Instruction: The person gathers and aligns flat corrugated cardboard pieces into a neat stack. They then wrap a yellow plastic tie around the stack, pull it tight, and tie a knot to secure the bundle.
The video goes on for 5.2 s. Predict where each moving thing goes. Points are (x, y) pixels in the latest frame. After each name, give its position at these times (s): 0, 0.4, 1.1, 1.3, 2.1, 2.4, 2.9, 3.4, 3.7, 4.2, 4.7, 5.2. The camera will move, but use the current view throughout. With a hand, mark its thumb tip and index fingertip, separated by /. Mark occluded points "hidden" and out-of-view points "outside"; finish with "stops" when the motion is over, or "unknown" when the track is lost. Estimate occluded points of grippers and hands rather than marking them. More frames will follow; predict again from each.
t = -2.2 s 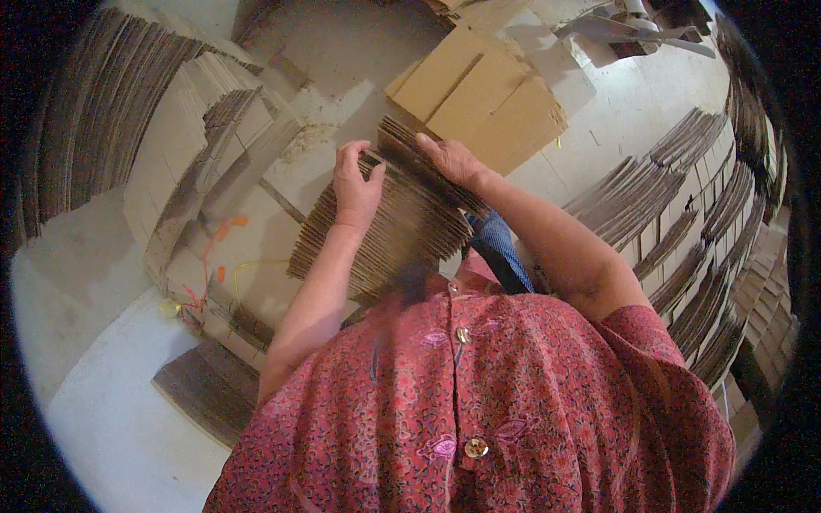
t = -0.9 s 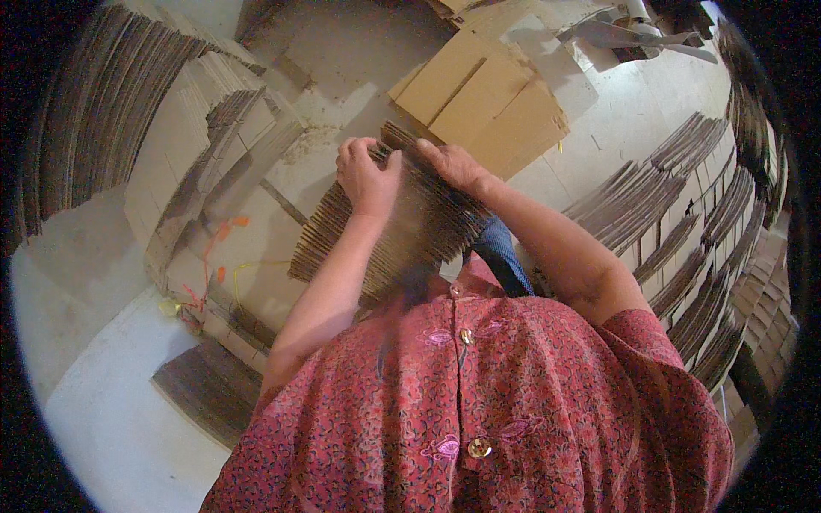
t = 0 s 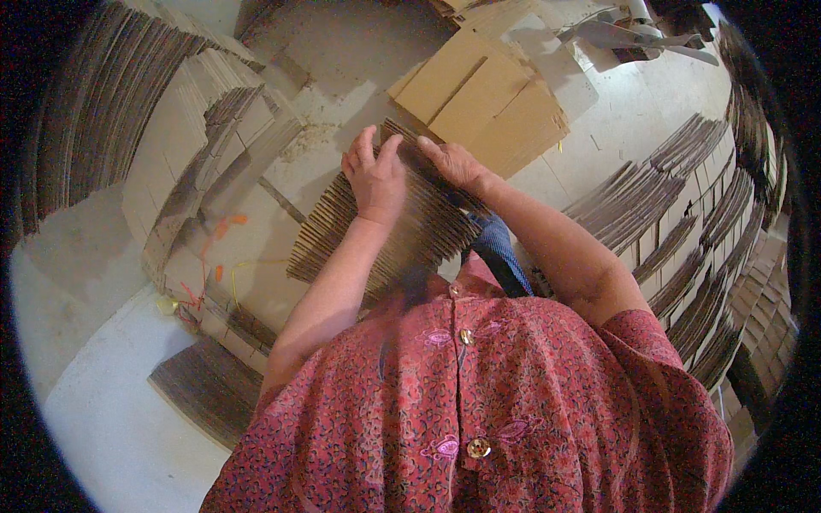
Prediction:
thick stack of corrugated cardboard pieces: (393, 231) (393, 231) (393, 231) (395, 228) (401, 224) (395, 228) (379, 219) (383, 224) (350, 188) (378, 201) (400, 215) (397, 212)
thin bunch of flat cardboard sheets: (434, 164) (434, 164) (432, 157) (430, 154) (497, 101) (488, 104) stops
left hand: (392, 157)/(397, 137) (394, 156)/(399, 139) (398, 163)/(384, 150) (398, 163)/(390, 149) (395, 167)/(387, 156) (397, 169)/(390, 157) (358, 215)/(323, 197) (331, 251)/(361, 228) (311, 265)/(328, 236) (340, 249)/(349, 227) (367, 255)/(379, 242) (360, 255)/(375, 239)
right hand: (425, 151)/(417, 143) (424, 144)/(425, 153) (421, 163)/(435, 165) (439, 169)/(436, 161) (458, 150)/(457, 114) (461, 153)/(459, 121) (412, 200)/(419, 171) (423, 155)/(413, 170) (429, 141)/(410, 148) (430, 160)/(417, 154) (434, 167)/(425, 165) (437, 185)/(429, 164)

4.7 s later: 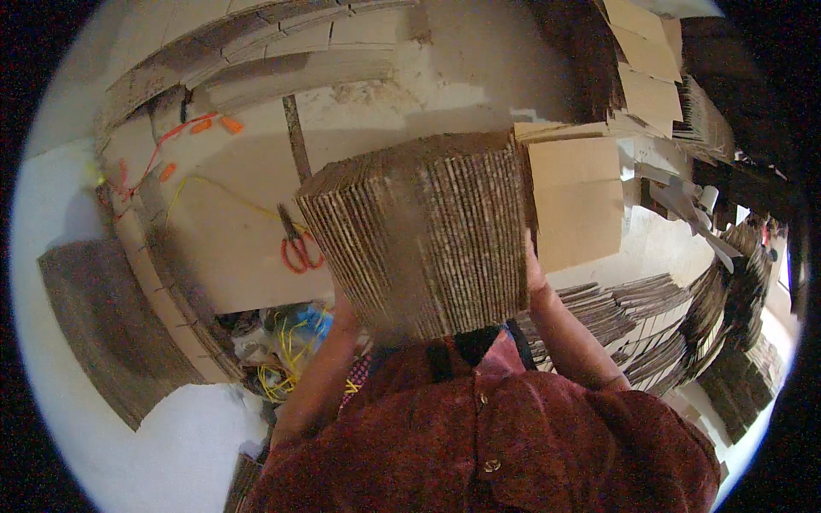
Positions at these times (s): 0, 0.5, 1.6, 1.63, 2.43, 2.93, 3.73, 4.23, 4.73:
thick stack of corrugated cardboard pieces: (421, 237) (419, 232) (429, 196) (432, 195) (443, 220) (454, 220) (436, 211) (331, 281) (423, 225)
left hand: (353, 256)/(370, 247) (346, 251)/(371, 243) (342, 234)/(356, 220) (342, 231)/(355, 215) (366, 235)/(356, 204) (384, 234)/(368, 208) (338, 226)/(357, 211) (254, 305)/(273, 296) (343, 228)/(358, 217)
right hand: (499, 220)/(480, 206) (486, 236)/(483, 207) (497, 217)/(491, 196) (501, 214)/(494, 193) (523, 203)/(510, 187) (538, 208)/(512, 202) (526, 203)/(492, 195) (392, 291)/(399, 252) (508, 217)/(481, 209)

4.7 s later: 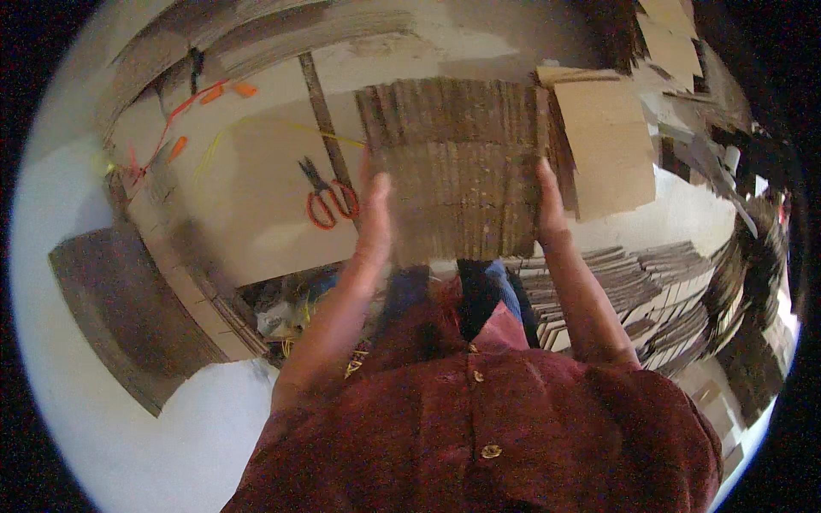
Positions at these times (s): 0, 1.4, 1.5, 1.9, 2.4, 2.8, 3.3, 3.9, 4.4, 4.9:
thick stack of corrugated cardboard pieces: (457, 171) (432, 188) (434, 187) (436, 194) (415, 204) (415, 204) (441, 198) (440, 184) (448, 182) (453, 181)
yellow plastic tie: (333, 136) (333, 136) (333, 136) (333, 136) (333, 136) (333, 136) (333, 136) (333, 136) (558, 168) (581, 192)
left hand: (372, 177)/(386, 167) (357, 197)/(366, 183) (356, 194)/(367, 182) (377, 224)/(380, 204) (346, 241)/(355, 231) (339, 244)/(342, 250) (384, 254)/(391, 238) (502, 235)/(497, 222) stops
right hand: (544, 159)/(514, 154) (509, 174)/(498, 155) (505, 177)/(498, 151) (511, 178)/(503, 156) (498, 200)/(493, 166) (497, 206)/(494, 178) (491, 211)/(490, 182) (485, 172)/(482, 173) (484, 175)/(486, 169) (496, 200)/(494, 194)

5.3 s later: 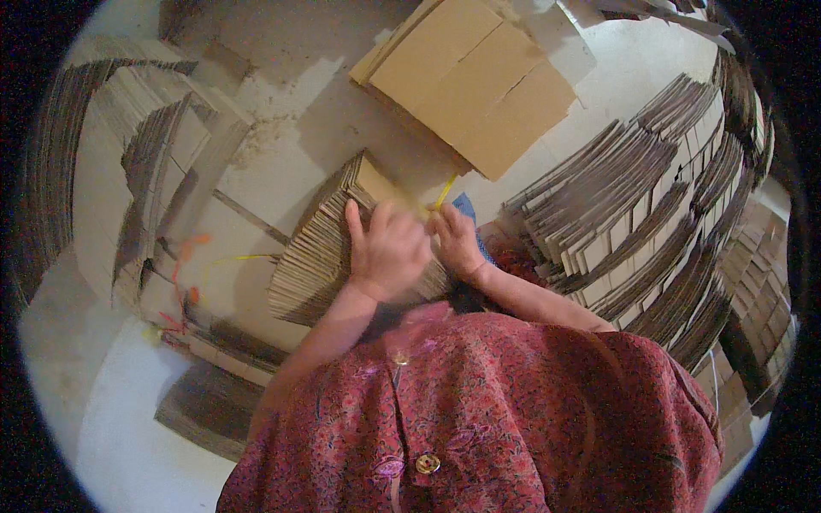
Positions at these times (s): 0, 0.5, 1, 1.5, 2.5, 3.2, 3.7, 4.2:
thick stack of corrugated cardboard pieces: (344, 241) (340, 250) (344, 254) (329, 266) (353, 236) (333, 256) (325, 264) (322, 270)
yellow plastic tie: (439, 201) (387, 199) (345, 195) (319, 267) (318, 308) (291, 342) (254, 379) (259, 382)
red-handled scissors: (299, 280) (299, 280) (299, 280) (299, 280) (299, 280) (299, 280) (292, 283) (297, 299)
left hand: (424, 239)/(413, 235) (428, 242)/(420, 223) (436, 241)/(427, 216) (422, 240)/(418, 204) (354, 285)/(338, 270) (338, 289)/(329, 278) (323, 275)/(313, 270) (317, 296)/(315, 299)
right hand: (428, 223)/(429, 218) (430, 222)/(426, 220) (422, 210)/(422, 212) (384, 253)/(381, 248) (363, 298)/(340, 304) (329, 293)/(315, 298) (333, 278)/(316, 285) (328, 277)/(307, 287)

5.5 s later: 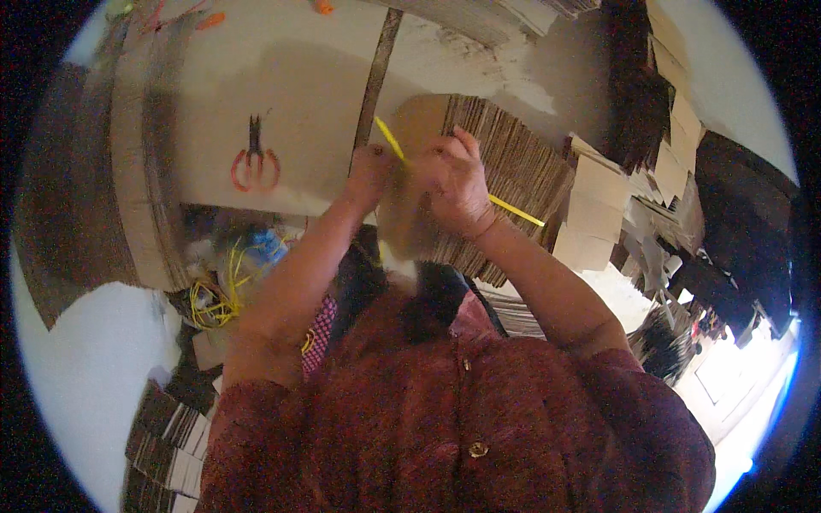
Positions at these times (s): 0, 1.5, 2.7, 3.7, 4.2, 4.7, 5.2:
left hand: (392, 156)/(391, 163) (410, 197)/(397, 182) (441, 149)/(452, 135) (408, 174)/(411, 152) (405, 157)/(403, 139) (383, 156)/(375, 154) (388, 149)/(388, 154)
right hand: (427, 180)/(414, 169) (413, 161)/(407, 150) (422, 162)/(413, 145) (414, 166)/(406, 158) (421, 161)/(408, 154) (421, 165)/(409, 154) (416, 172)/(425, 167)

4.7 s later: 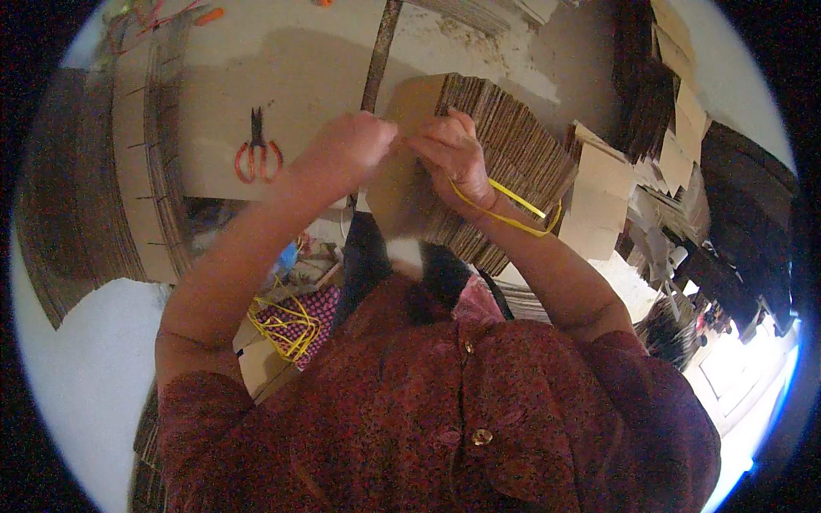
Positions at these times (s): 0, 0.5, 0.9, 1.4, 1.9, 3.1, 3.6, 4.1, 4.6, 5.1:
yellow plastic tie: (503, 191) (501, 192) (435, 160) (497, 175) (508, 182) (450, 146) (428, 143) (417, 143) (426, 147) (500, 105)
left hand: (384, 146)/(377, 145) (389, 139)/(389, 144) (391, 118)/(392, 127) (396, 115)/(389, 131) (414, 97)/(405, 111) (410, 151)/(409, 138) (378, 117)/(379, 110) (333, 140)/(375, 140) (462, 186)/(453, 182) (511, 128)/(485, 109)
right hand: (423, 154)/(410, 144) (418, 161)/(427, 157) (449, 163)/(462, 167) (462, 141)/(445, 170) (474, 144)/(467, 170) (447, 159)/(459, 120) (442, 158)/(444, 117) (441, 154)/(441, 118) (431, 165)/(423, 148) (448, 154)/(432, 137)

